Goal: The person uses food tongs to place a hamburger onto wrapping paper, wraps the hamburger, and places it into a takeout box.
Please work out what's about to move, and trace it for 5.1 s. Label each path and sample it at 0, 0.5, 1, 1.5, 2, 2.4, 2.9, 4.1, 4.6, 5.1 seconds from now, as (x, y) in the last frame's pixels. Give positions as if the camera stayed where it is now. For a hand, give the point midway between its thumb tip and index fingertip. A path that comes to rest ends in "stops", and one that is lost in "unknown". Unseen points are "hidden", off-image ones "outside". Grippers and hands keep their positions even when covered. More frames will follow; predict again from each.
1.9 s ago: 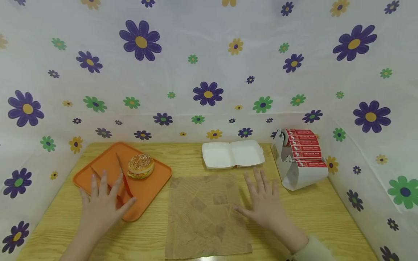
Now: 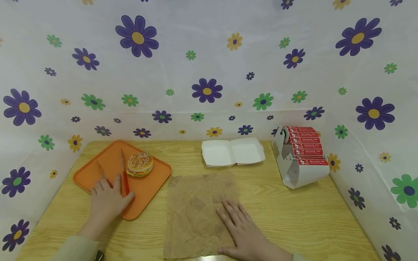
red-handled metal tongs: (116, 178) (117, 178) (117, 177) (110, 173) (107, 173) (106, 174) (110, 177) (112, 182) (113, 182) (117, 183)
left hand: (130, 181) (123, 183) (121, 187) (110, 183) (105, 183) (103, 185) (105, 189) (106, 192) (108, 191) (114, 192)

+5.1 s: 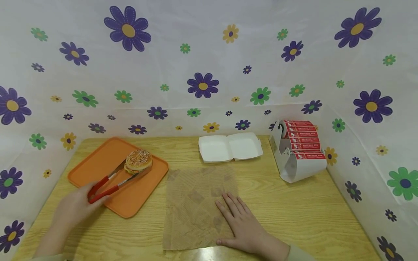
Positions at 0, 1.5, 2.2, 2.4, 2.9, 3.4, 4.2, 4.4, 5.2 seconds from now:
red-handled metal tongs: (113, 181) (139, 185) (162, 193) (166, 196) (168, 203) (170, 206) (164, 208) (161, 208) (145, 191)
sesame bun hamburger: (138, 162) (170, 168) (195, 182) (199, 185) (202, 194) (204, 200) stops
left hand: (110, 190) (132, 193) (156, 197) (159, 199) (162, 204) (164, 206) (158, 207) (154, 208) (140, 195)

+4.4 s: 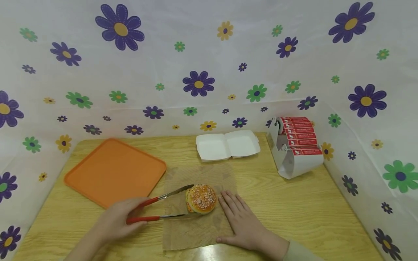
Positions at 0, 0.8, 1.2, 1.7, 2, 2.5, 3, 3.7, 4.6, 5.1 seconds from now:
red-handled metal tongs: (159, 208) (142, 192) (127, 181) (110, 174) stops
left hand: (153, 209) (138, 196) (124, 187) (107, 182) (104, 182) (105, 181) (107, 178) (134, 171) (165, 166) (174, 166)

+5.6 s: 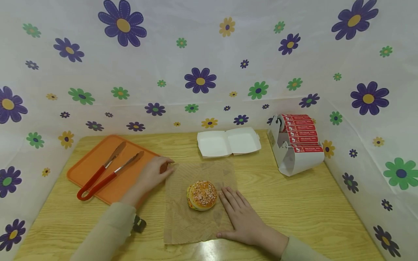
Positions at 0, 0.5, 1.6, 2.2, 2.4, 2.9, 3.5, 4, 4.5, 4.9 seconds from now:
left hand: (177, 165) (177, 163) (188, 169) (208, 189) (210, 195) (208, 200) stops

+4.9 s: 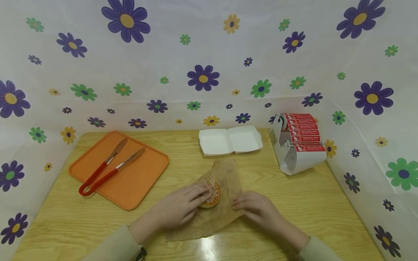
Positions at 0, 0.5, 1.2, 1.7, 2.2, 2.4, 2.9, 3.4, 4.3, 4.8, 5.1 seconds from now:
brown wrapping paper: (207, 212) (206, 212) (207, 206) (206, 204) stops
right hand: (237, 208) (227, 195) (215, 178) (212, 176) (211, 177) (210, 177) (210, 176) (212, 176) (228, 165) (239, 158) (240, 158)

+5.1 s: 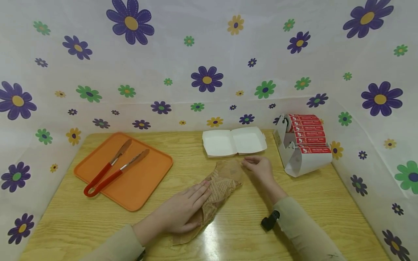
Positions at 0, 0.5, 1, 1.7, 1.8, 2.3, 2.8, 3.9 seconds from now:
right hand: (243, 159) (237, 159) (236, 160) (233, 156) (231, 156) (222, 168) (217, 184) (212, 196)

